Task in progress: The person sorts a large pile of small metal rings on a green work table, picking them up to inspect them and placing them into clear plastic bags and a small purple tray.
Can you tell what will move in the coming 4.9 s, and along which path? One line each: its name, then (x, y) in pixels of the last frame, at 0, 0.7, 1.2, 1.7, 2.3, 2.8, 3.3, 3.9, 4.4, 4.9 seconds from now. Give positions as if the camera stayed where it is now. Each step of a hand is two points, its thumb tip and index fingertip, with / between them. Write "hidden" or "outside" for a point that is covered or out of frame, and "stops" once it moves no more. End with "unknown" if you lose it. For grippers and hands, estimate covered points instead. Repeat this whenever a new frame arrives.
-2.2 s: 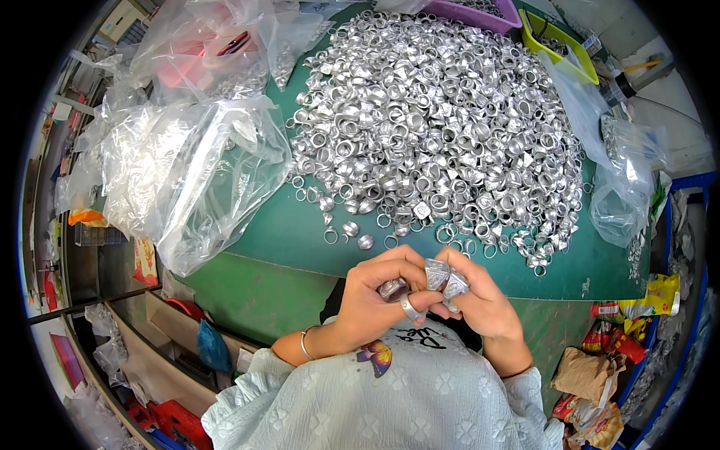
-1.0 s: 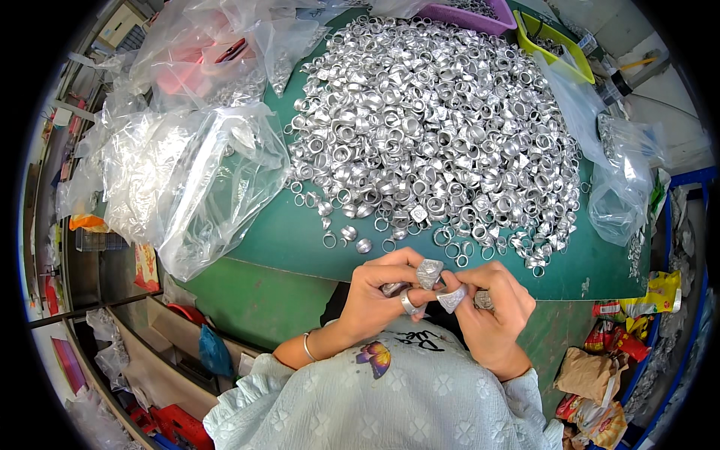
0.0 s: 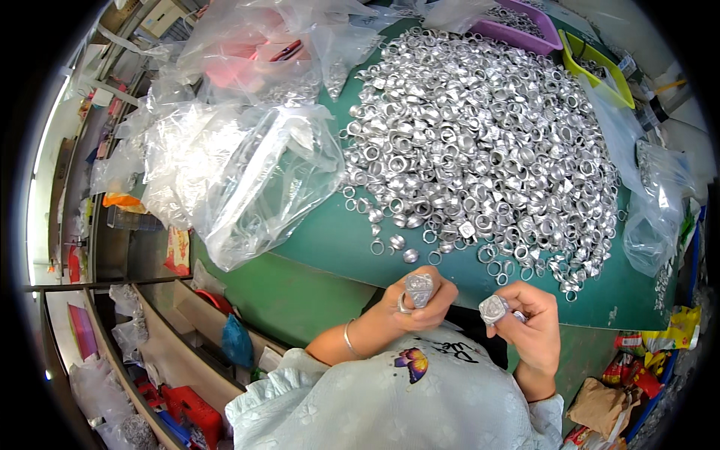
bunch of silver signet rings: (416, 292) (421, 295) (437, 296) (461, 295) (459, 288) (466, 285) (442, 288) (459, 285) (455, 287) (302, 206)
bunch of silver signet rings: (496, 310) (475, 304) (480, 299) (494, 292) (486, 293) (488, 287) (486, 277) (473, 284) hidden hidden
left hand: (401, 304)/(408, 308) (404, 307)/(409, 308) (434, 313)/(437, 315) (469, 315)/(469, 298) (466, 308)/(468, 293) (463, 302)/(473, 290) (461, 283)/(473, 259) (464, 282)/(478, 272) (444, 252)/(478, 258) (289, 190)/(295, 187)
right hand: (491, 316)/(487, 307) (468, 321)/(467, 317) (470, 316)/(471, 312) (514, 293)/(490, 292) (491, 294)/(466, 297) (495, 273)/(470, 280) (484, 271)/(478, 264) (450, 293)/(461, 269) (450, 290)/(458, 270) (486, 251)/(489, 239)

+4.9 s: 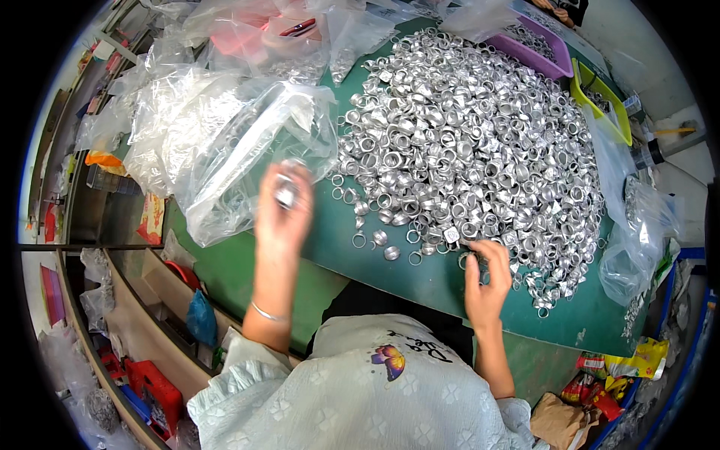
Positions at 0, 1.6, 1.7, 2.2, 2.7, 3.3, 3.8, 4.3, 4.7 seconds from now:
bunch of square-faced silver rings: hidden hidden hidden hidden (470, 256) (457, 246) (446, 239) (458, 244) (464, 259)
bunch of square-faced silver rings: hidden (504, 248) (502, 249) (489, 258) (512, 282) (519, 262) (523, 246) (510, 276) (527, 265)
left hand: (276, 171)/(283, 168) (435, 221)/(444, 202) (438, 225)/(448, 207) (460, 234)/(469, 217) (467, 272)/(480, 247) (453, 266)/(468, 242) (467, 244)/(468, 235) (459, 247)/(472, 242) (463, 256)/(481, 248)
right hand: (468, 258)/(473, 247) (510, 251)/(506, 225) (507, 250)/(502, 244) (479, 242)/(486, 236) (496, 263)/(499, 256) (500, 263)/(504, 258) (516, 246)/(519, 242) (526, 251)/(516, 265) (516, 245)/(518, 239)

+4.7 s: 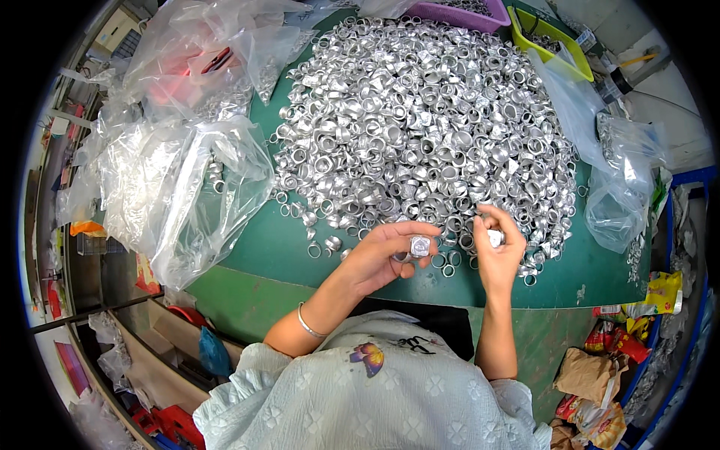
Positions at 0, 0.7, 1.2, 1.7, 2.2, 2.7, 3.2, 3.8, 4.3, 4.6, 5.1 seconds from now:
bunch of square-faced silver rings: (419, 246) (420, 252) (421, 259) (422, 265) (418, 277) (413, 278) (408, 270) (415, 274) (402, 277) (406, 281) (409, 281)
bunch of square-faced silver rings: (494, 237) (469, 241) (457, 265) (460, 270) (455, 283) (446, 288) (457, 267) (450, 276) (457, 277) stops
left hand: (417, 244)/(436, 231) (423, 247)/(436, 243) (425, 255)/(439, 250) (425, 263)/(438, 257) (423, 270)/(437, 261) (419, 270)/(436, 268) (409, 281)/(425, 248) (416, 288)/(429, 248) (393, 260)/(420, 246) (396, 259)/(434, 260) (402, 260)/(439, 263)
right hand: (477, 218)/(478, 211) (465, 254)/(460, 244) (442, 274)/(448, 262) (444, 279)/(449, 267) (451, 299)/(445, 289) (436, 301)/(439, 293) (448, 282)/(445, 277) (430, 288)/(434, 280) (452, 287)/(444, 289) (480, 265)/(474, 295) (470, 265)/(469, 292)

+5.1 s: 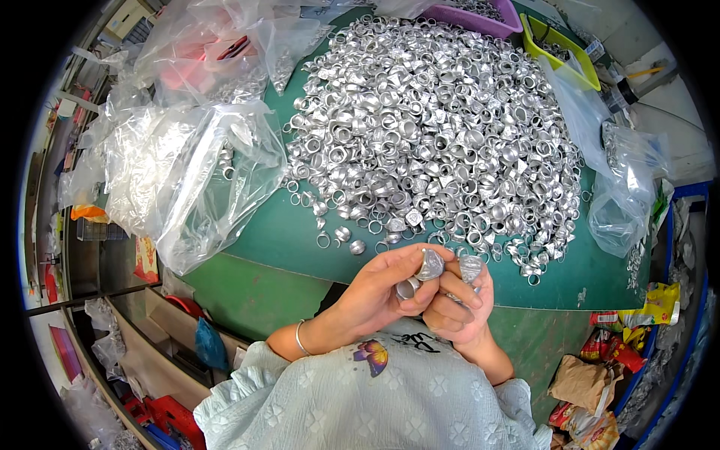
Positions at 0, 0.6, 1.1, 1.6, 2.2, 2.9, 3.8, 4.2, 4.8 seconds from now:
bunch of square-faced silver rings: (422, 271) (421, 265) (419, 236) (397, 246) (375, 255) hidden hidden hidden hidden
bunch of square-faced silver rings: (470, 269) (466, 268) (504, 255) hidden hidden hidden hidden hidden hidden
handful of silver rings: hidden hidden hidden hidden hidden hidden (514, 239) (519, 235) (527, 229)
few silver rings: hidden hidden hidden hidden hidden hidden (418, 198) (424, 213) (432, 234)
left hand: (416, 249)/(451, 255) (414, 245)/(445, 252) (444, 230)/(448, 222) (466, 166)/(458, 145) (373, 224)/(395, 222) (269, 174)/(249, 161) (435, 204)/(439, 181) (457, 185)/(458, 174) (436, 210)/(446, 223)
right hand: (481, 259)/(478, 285) (480, 255)/(471, 281) (490, 238)/(500, 233) (527, 200)/(521, 194) (374, 266)/(376, 243) (487, 145)/(491, 139) (528, 228)/(517, 208) (482, 204)/(490, 192) (545, 213)/(537, 204)

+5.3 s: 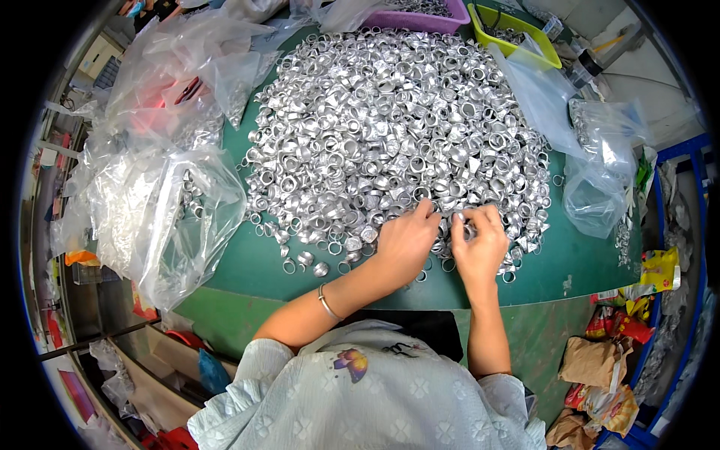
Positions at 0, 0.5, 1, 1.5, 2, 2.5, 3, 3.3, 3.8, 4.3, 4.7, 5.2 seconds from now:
handful of silver rings: (468, 229) (492, 239) (358, 275) hidden hidden hidden hidden hidden hidden hidden hidden hidden
few silver rings: (409, 239) (428, 231) hidden hidden hidden hidden hidden hidden hidden hidden hidden hidden
handful of silver rings: hidden hidden hidden hidden (475, 207) (474, 218) (473, 229) (473, 223) (471, 214) (463, 203) (457, 196) (458, 200)
left hand: (432, 231)/(434, 221) (429, 230)/(433, 222) (352, 241)/(372, 240) (166, 208)/(169, 201) (382, 235)/(376, 213) (376, 216)/(381, 205) (376, 220)/(383, 208) (380, 225)/(383, 213) (379, 201)/(392, 191) (399, 198)/(397, 186) (399, 198)/(398, 180) (392, 200)/(401, 186)
right hand: (461, 218)/(467, 214) (506, 225)/(496, 212) (357, 275)/(353, 260) (448, 239)/(448, 232) (473, 215)/(475, 208) (421, 210)/(428, 208) (472, 214)/(464, 195) (428, 230)/(437, 223) (480, 204)/(470, 189) (437, 205)/(430, 190) (452, 193)/(455, 185) (473, 166)/(479, 157)

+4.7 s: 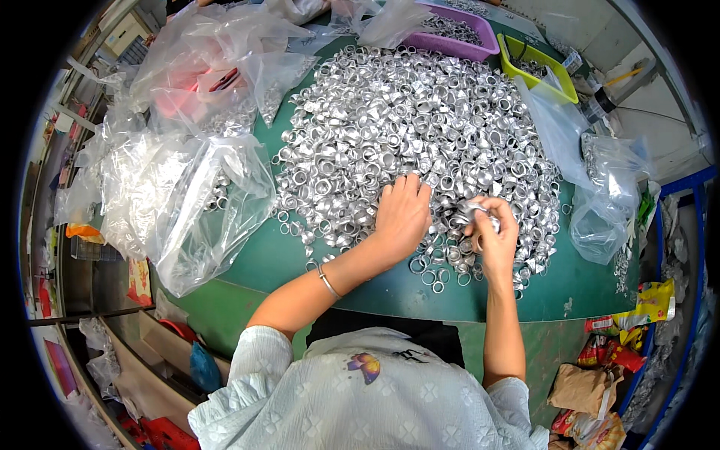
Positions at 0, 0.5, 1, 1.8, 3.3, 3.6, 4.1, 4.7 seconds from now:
handful of silver rings: (478, 216) (480, 220) (482, 224) (365, 266) hidden hidden hidden hidden
few silver rings: hidden hidden hidden hidden (431, 243) (438, 246) (448, 250) (405, 269)
silver ring: hidden hidden hidden hidden (334, 246) (341, 246) (351, 245) hidden
left hand: (424, 213)/(425, 197) (417, 215)/(427, 202) (425, 212)/(437, 202) (351, 235)/(364, 238) (340, 256)/(340, 229) (384, 269)/(380, 249) (362, 245)/(367, 236) (352, 278)/(347, 270)
right hand: (474, 213)/(478, 206) (495, 191)/(501, 182) (494, 211)/(485, 200) (384, 271)/(386, 258) (437, 238)/(430, 234) (397, 250)/(389, 238) (452, 230)/(440, 231) (397, 266)/(397, 265)

